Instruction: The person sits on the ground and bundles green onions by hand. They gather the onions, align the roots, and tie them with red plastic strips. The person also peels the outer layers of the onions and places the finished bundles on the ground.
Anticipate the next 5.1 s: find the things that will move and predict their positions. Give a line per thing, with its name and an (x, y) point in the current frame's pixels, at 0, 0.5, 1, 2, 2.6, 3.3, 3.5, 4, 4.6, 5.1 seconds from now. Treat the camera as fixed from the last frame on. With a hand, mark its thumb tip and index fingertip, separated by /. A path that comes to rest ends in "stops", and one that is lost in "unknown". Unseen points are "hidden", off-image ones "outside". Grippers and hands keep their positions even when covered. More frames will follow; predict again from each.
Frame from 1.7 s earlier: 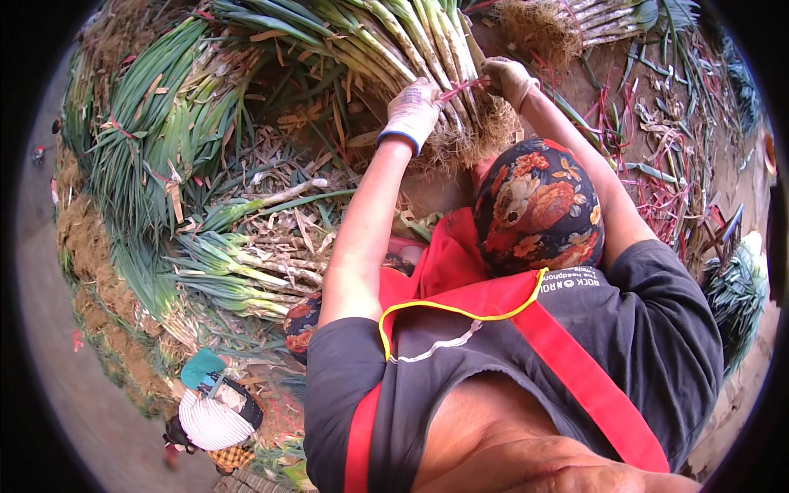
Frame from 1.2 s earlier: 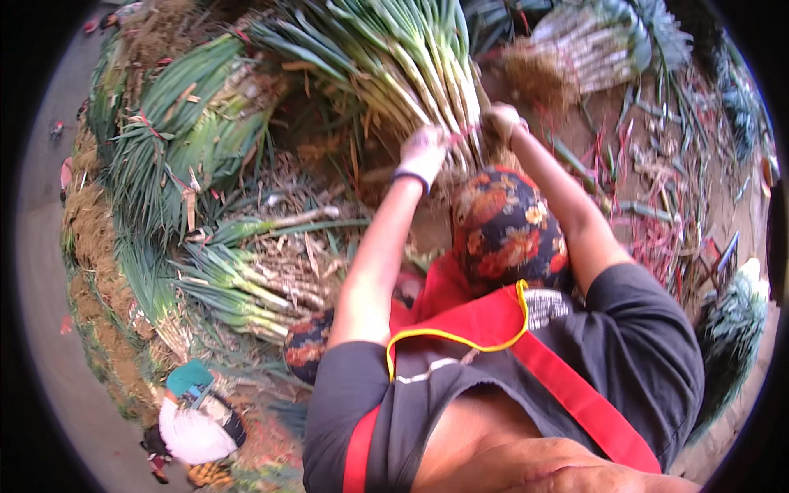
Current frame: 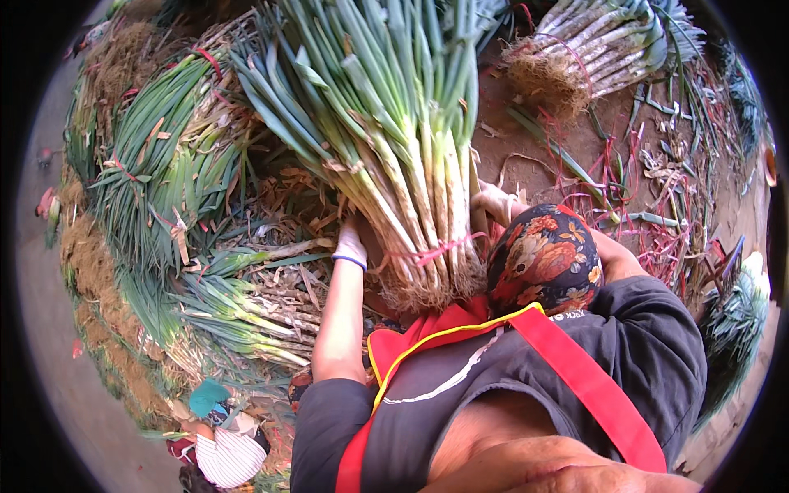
large bundle of green onions: (397, 133) (370, 130) (394, 111) (404, 115) (382, 110) (392, 116) (370, 119) (421, 98) (422, 109) (422, 109)
long red plastic strip: hidden hidden hidden hidden (336, 24) (358, 5) (377, 1) outside stops
left hand: (355, 211)/(368, 204) (272, 108)/(297, 97) (332, 96)/(297, 94) (324, 99)/(294, 96) (367, 79)/(322, 79) (291, 155)/(318, 140) (295, 101)/(315, 90) (345, 62)/(318, 63) (340, 162)/(340, 160) (323, 166)/(323, 164)
right hand: (468, 204)/(460, 186) (487, 56)/(464, 66) (397, 42)/(429, 29) outside/(486, 2) (343, 41)/(362, 40) (368, 36)/(383, 32) (390, 31)/(401, 29) (447, 20)/(451, 21) stops

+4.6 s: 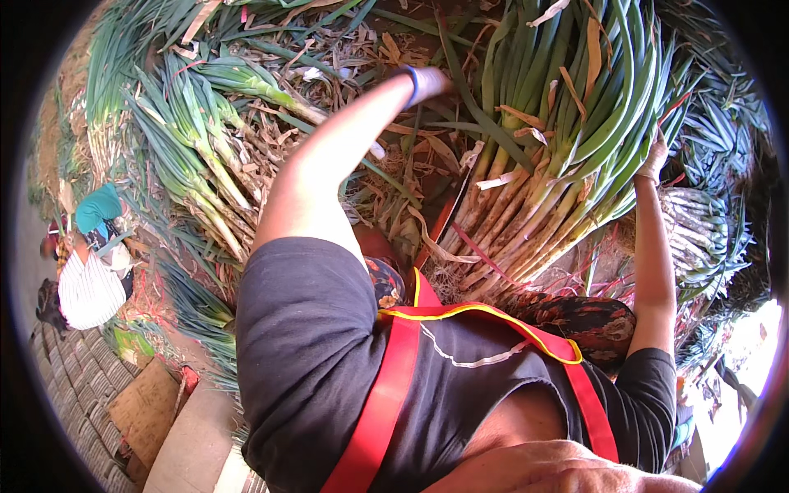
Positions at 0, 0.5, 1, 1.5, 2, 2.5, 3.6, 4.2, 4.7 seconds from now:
long red plastic strip: (672, 110) (673, 114) (671, 108) (673, 110) (674, 110) (671, 102) hidden (657, 79) (696, 120)
left hand: (457, 91)/(452, 86) (438, 76)/(434, 73) (355, 18)/(352, 18) (439, 75)/(440, 69) (415, 56)/(401, 76) (598, 91)/(597, 85) (441, 62)/(434, 60) (485, 32)/(487, 41) (514, 15)/(518, 21)
right hand: (653, 123)/(646, 118) (654, 126)/(647, 122) (651, 119)/(644, 115) (655, 122)/(650, 119) (654, 121)/(648, 118) (648, 116)/(646, 114) (623, 79)/(619, 67) (650, 90)/(640, 81) (698, 109)/(687, 130)

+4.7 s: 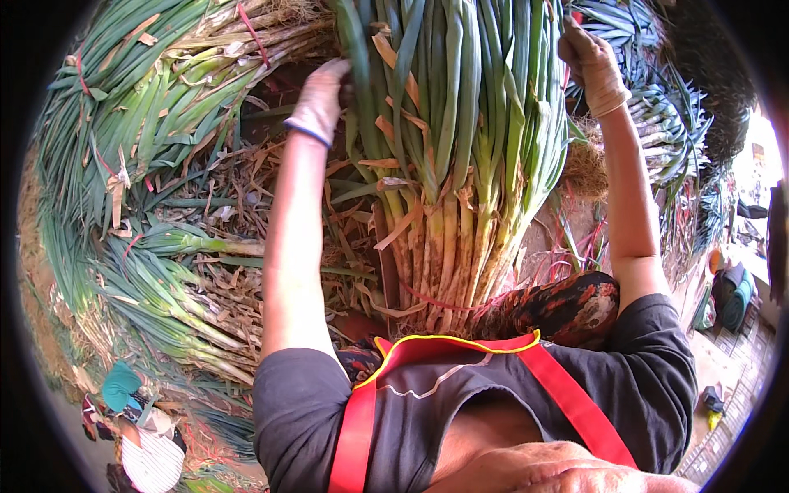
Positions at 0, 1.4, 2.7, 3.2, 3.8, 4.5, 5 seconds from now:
large bundle of green onions: (462, 129) (463, 113) (463, 113) (463, 113) (463, 113) (437, 181) (409, 171)
long red plastic strip: (572, 37) (460, 42) (468, 32) (323, 139) (305, 64) (258, 159) (279, 118)
left hand: (348, 63)/(356, 65) (502, 62)/(507, 60) (464, 45)/(460, 65) (471, 47)/(465, 64) (470, 42)/(470, 64) (496, 164)/(494, 147) (415, 176)/(400, 172)
right hand: (567, 24)/(569, 55) (455, 44)/(456, 41) (345, 112)/(344, 111) (349, 104)/(345, 105) (361, 71)/(348, 70) (272, 172)/(265, 175) (281, 136)/(276, 142)

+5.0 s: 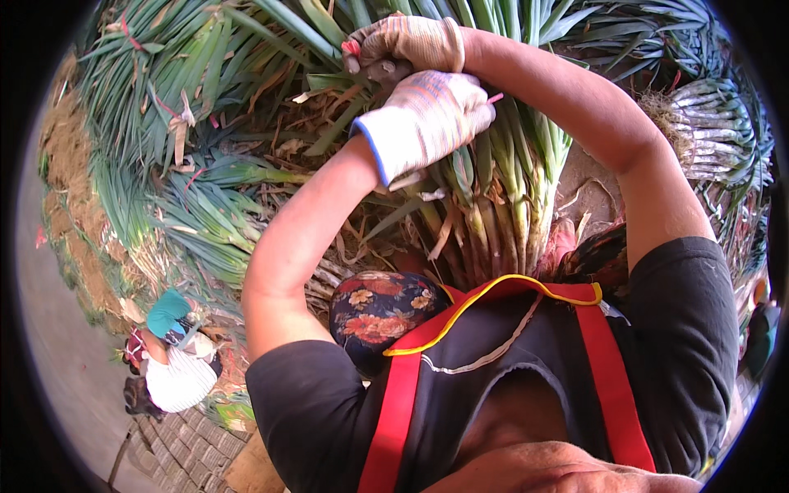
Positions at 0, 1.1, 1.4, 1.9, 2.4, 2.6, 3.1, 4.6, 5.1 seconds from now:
large bundle of green onions: (481, 111) (474, 117) (495, 117) (525, 119) (541, 120) (540, 114) (533, 111) stops
long red plastic strip: (353, 49) (410, 41) (425, 40) (524, 69) (548, 41) (548, 42) (547, 63) (553, 63) (526, 47)
left hand: (486, 115)/(472, 110) (472, 113)/(463, 107) (489, 108)/(477, 102) (527, 84)/(515, 94) (537, 66)/(521, 85) (525, 47)/(518, 60) (512, 39)/(509, 51) (528, 56)/(517, 47) (520, 40)/(504, 30)
right hand: (354, 66)/(349, 72) (376, 44)/(382, 46) (430, 46)/(421, 50) (522, 24)/(532, 33) (549, 42)/(554, 50) (548, 46)/(544, 49) (483, 79)/(477, 74) (485, 50)/(467, 29) (466, 16)/(469, 10)

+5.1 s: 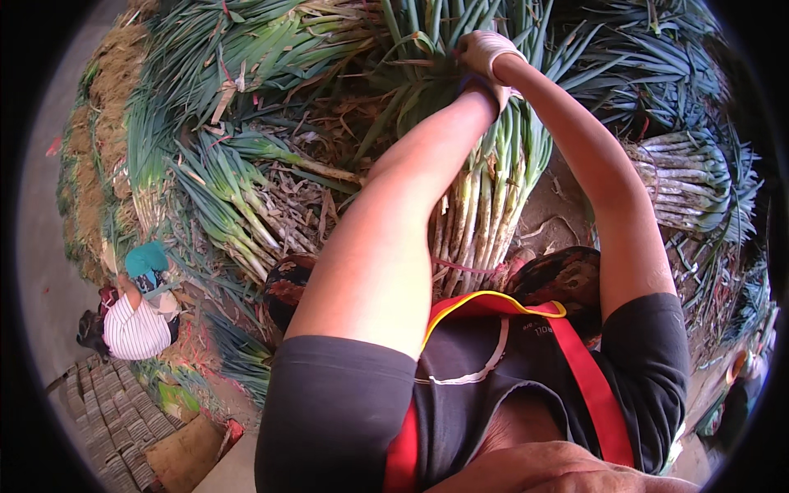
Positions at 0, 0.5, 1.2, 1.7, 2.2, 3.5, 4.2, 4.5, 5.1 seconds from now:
long red plastic strip: (505, 86) (490, 76) (491, 69) (478, 74) (483, 72) (483, 75) (474, 72) stops
left hand: (505, 83)/(496, 77) (486, 71)/(482, 77) (481, 71)/(474, 70) (466, 69)/(464, 71) (472, 76)/(469, 75) (479, 79)/(475, 80) (477, 78)/(472, 74) (471, 78)/(467, 75) (471, 69)/(467, 73)
right hand: (462, 55)/(468, 53) (504, 81)/(506, 79) (502, 84)/(500, 82) (482, 87)/(478, 80) (491, 84)/(488, 76) (488, 77)/(484, 76) (484, 70)/(479, 59) (481, 74)/(478, 70) (481, 72)/(483, 74)

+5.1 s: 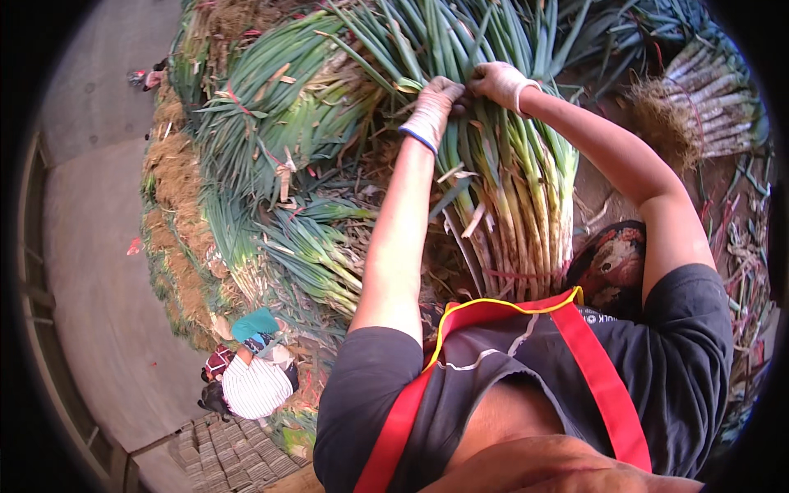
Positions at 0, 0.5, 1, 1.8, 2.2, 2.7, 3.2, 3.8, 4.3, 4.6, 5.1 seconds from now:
short red plastic strip: (518, 276) (518, 276) (518, 276) (518, 276) (518, 276) (518, 276) (518, 276) (522, 277) (518, 282) (535, 309) hidden
left hand: (463, 85)/(462, 90) (465, 91)/(458, 91) (463, 96)/(456, 89) (457, 87)/(453, 85) (457, 90)/(454, 86) (455, 102)/(449, 98) (459, 108)/(452, 106) (433, 155)/(443, 152) (428, 158)/(439, 148) (413, 175)/(422, 155) unknown
right hand: (472, 83)/(476, 83) (474, 87)/(471, 81) (471, 92)/(466, 87) (468, 89)/(465, 82) (464, 95)/(462, 86) (467, 90)/(472, 78) (470, 82)/(472, 74) (561, 133)/(544, 143) (563, 133)/(552, 137) (567, 124)/(558, 121) unknown

